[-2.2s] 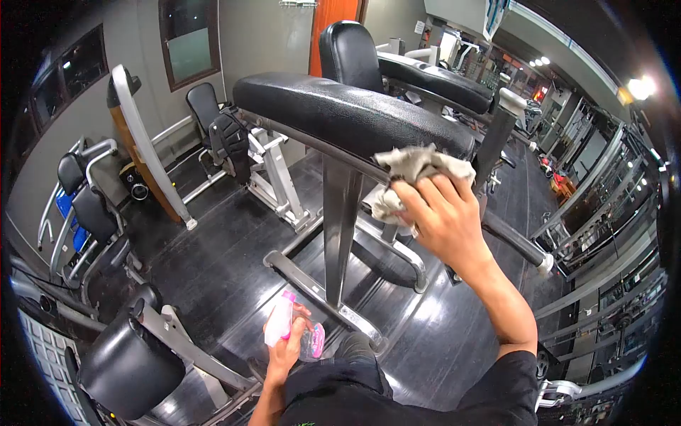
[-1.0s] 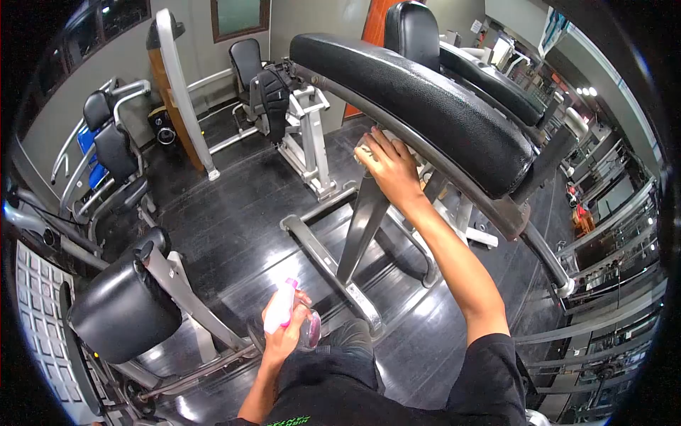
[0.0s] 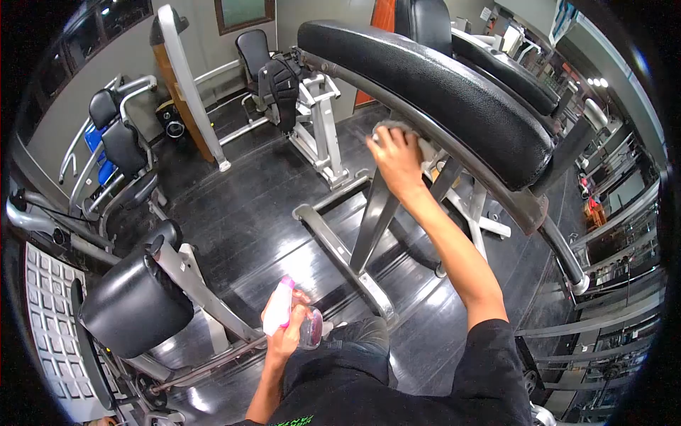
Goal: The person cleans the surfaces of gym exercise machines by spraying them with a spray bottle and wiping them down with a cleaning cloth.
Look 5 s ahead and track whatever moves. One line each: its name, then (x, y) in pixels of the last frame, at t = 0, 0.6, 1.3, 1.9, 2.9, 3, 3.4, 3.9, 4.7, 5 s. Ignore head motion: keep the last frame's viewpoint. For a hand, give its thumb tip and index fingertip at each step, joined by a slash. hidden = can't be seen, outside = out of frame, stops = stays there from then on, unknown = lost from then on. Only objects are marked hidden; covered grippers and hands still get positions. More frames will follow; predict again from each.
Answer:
clear spray bottle with pink and white trigger head: (294, 317) (283, 330) (382, 323) (428, 321) (528, 342) (531, 334) (550, 294) (542, 264) (537, 229) (532, 221)
beige cleaning cloth: (396, 136) (365, 269) (398, 295) (440, 293) (523, 317) (518, 306) (517, 265) (503, 230) (484, 183) (478, 185)
left hand: (301, 306)/(300, 295) (289, 318)/(286, 307) (395, 322)/(402, 309) (446, 326)/(436, 299) (537, 342)/(535, 326) (541, 332)/(535, 315) (557, 296)/(552, 280) (547, 262)/(546, 249) (532, 217)/(534, 220) (528, 206)/(528, 208)
right hand: (378, 152)/(374, 141) (366, 263)/(363, 255) (403, 301)/(411, 292) (435, 345)/(455, 308) (513, 326)/(510, 322) (520, 312)/(518, 305) (523, 270)/(514, 264) (512, 231)/(498, 231) (491, 176)/(477, 176) (486, 180)/(471, 178)

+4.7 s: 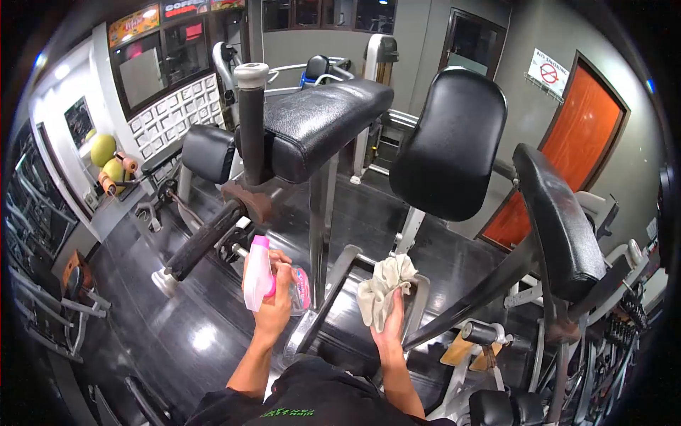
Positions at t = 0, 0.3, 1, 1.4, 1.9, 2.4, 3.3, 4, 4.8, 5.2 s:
clear spray bottle with pink and white trigger head: (276, 281) (279, 264) (299, 249) (294, 260) (301, 267) (281, 272) (287, 267) (292, 267) stops
beige cleaning cloth: (385, 288) (369, 274) (370, 197) (356, 124) (341, 133) (286, 141) (274, 181) (364, 143) (404, 117) (390, 92)
left hand: (288, 267)/(279, 262) (296, 252)/(288, 246) (318, 240)/(309, 232) (300, 251)/(295, 243) (306, 258)/(298, 252) (281, 261)/(273, 257) (286, 253)/(255, 239) (294, 255)/(264, 240) unknown
right hand: (399, 290)/(389, 276) (382, 279)/(376, 266) (367, 210)/(382, 197) (359, 143)/(360, 120) (343, 150)/(341, 133) (298, 165)/(287, 140) (295, 212)/(274, 193) (362, 139)/(371, 130) (403, 112)/(414, 108) (393, 105)/(397, 89)

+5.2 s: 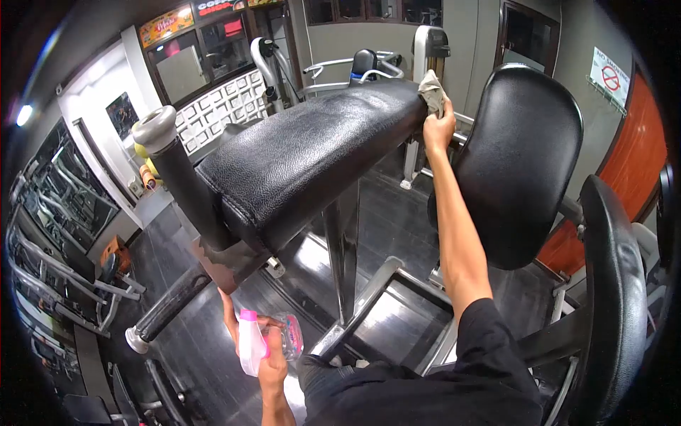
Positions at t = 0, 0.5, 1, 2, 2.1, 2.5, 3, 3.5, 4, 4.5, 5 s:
clear spray bottle with pink and white trigger head: (269, 340) (280, 336) (280, 340) (285, 337) (280, 339) (270, 352) (277, 350) (269, 356) (255, 370) (220, 382) (191, 393)
beige cleaning cloth: (432, 96) (340, 222) (424, 73) (293, 134) (301, 133) (283, 96) (291, 154) (342, 93) (177, 147) (179, 227) (141, 134)
left hand: (272, 327)/(263, 316) (285, 321)/(261, 303) (281, 329)/(265, 317) (290, 334)/(281, 317) (286, 334)/(275, 319) (272, 343)/(258, 325) (281, 342)/(269, 332) (276, 349)/(264, 334) (260, 363)/(256, 344) (228, 380)/(222, 364) (196, 390)/(195, 378)
right hand: (435, 113)/(441, 92) (358, 232)/(363, 210) (429, 69)/(429, 55) (323, 155)/(297, 124) (317, 142)/(301, 108) (288, 96)/(288, 71) (303, 161)/(282, 126) (353, 67)/(343, 63) (207, 191)/(146, 164) (214, 244)/(170, 200) (173, 159)/(132, 150)

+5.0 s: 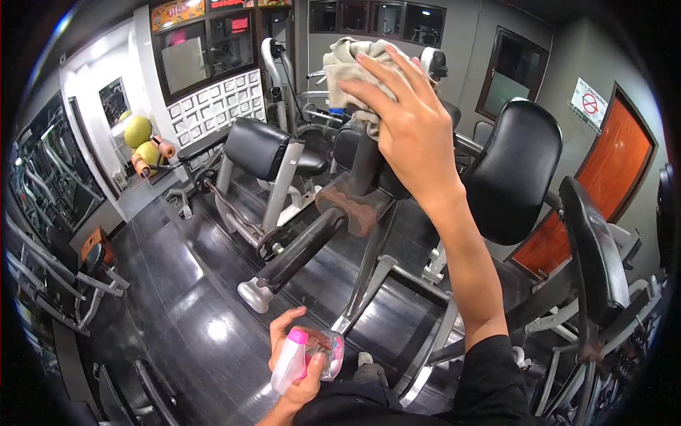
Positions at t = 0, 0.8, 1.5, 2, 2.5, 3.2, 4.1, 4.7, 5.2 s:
clear spray bottle with pink and white trigger head: (308, 358) (267, 379) (268, 401) outside outside (274, 402) (297, 375) (371, 315) (367, 310)
beige cleaning cloth: (364, 77) (399, 228) (356, 267) (297, 282) (325, 302) (251, 297) (361, 273) (434, 213) (441, 150)
left hand: (320, 350)/(311, 338) (282, 375)/(273, 362) (279, 395)/(271, 384) outside/(294, 417) outside (288, 393)/(280, 381) (306, 367)/(299, 355) (377, 308)/(369, 297) (366, 303)/(357, 294)
right hand: (386, 108)/(352, 84) (399, 244)/(422, 212) (380, 261)/(391, 234) (326, 300)/(303, 271) (347, 296)/(355, 262) (248, 302)/(216, 295) (380, 267)/(383, 246) (445, 209)/(443, 200) (434, 153)/(447, 144)

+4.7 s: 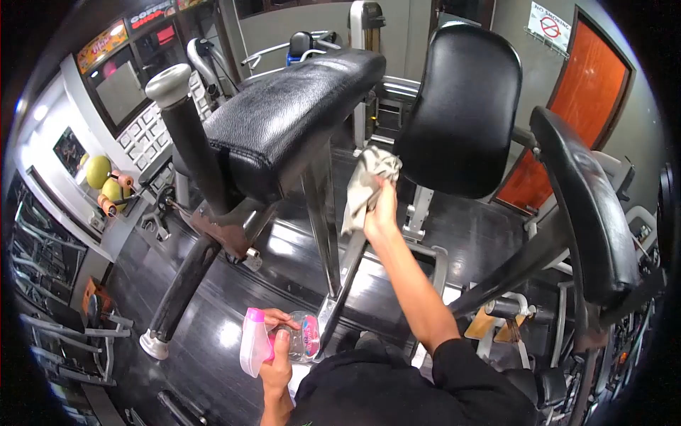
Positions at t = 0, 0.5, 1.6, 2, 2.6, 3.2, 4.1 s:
clear spray bottle with pink and white trigger head: (280, 340) (281, 331) (310, 359) (299, 366) (303, 340) (319, 328) (321, 326)
beige cleaning cloth: (369, 184) (367, 107) (202, 244) (222, 237) (346, 192) (337, 198) (334, 157)
left hand: (285, 331)/(275, 319) (278, 324)/(266, 315) (316, 361)/(296, 358) (307, 365)/(287, 360) (316, 331)/(307, 324) (330, 319)/(322, 311) (327, 314)/(322, 309)
right hand: (381, 177)/(378, 166) (357, 113)/(372, 98) (236, 275)/(208, 274) (244, 264)/(220, 248) (351, 192)/(361, 171) (346, 201)/(347, 181) (335, 151)/(336, 134)

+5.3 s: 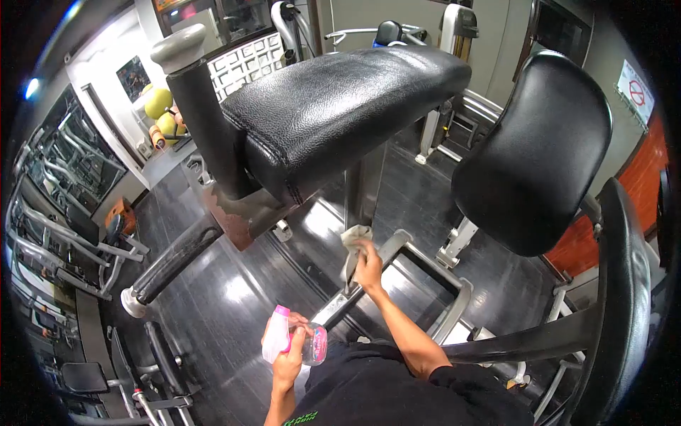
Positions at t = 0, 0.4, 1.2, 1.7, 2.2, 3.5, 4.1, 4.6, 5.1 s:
clear spray bottle with pink and white trigger head: (295, 339) (299, 342) (292, 348) (295, 345) (283, 348) (277, 350) (266, 352) (214, 361) (189, 358)
beige cleaning cloth: (354, 249) (404, 149) (387, 175) (366, 259) (358, 240) (374, 240) (386, 195) (319, 313) (283, 327)
left hand: (302, 328)/(297, 320) (309, 331)/(303, 323) (299, 337)/(294, 329) (303, 335)/(299, 326) (289, 337)/(286, 331) (283, 339)/(278, 331) (272, 340)/(269, 333) (221, 351)/(216, 341) (198, 353)/(194, 342)
right hand: (358, 257)/(352, 247) (409, 149)/(419, 130) (376, 201)/(383, 174) (368, 253)/(380, 246) (352, 253)/(337, 242) (378, 238)/(378, 225) (363, 212)/(355, 193) (333, 306)/(327, 301) (298, 334)/(286, 321)

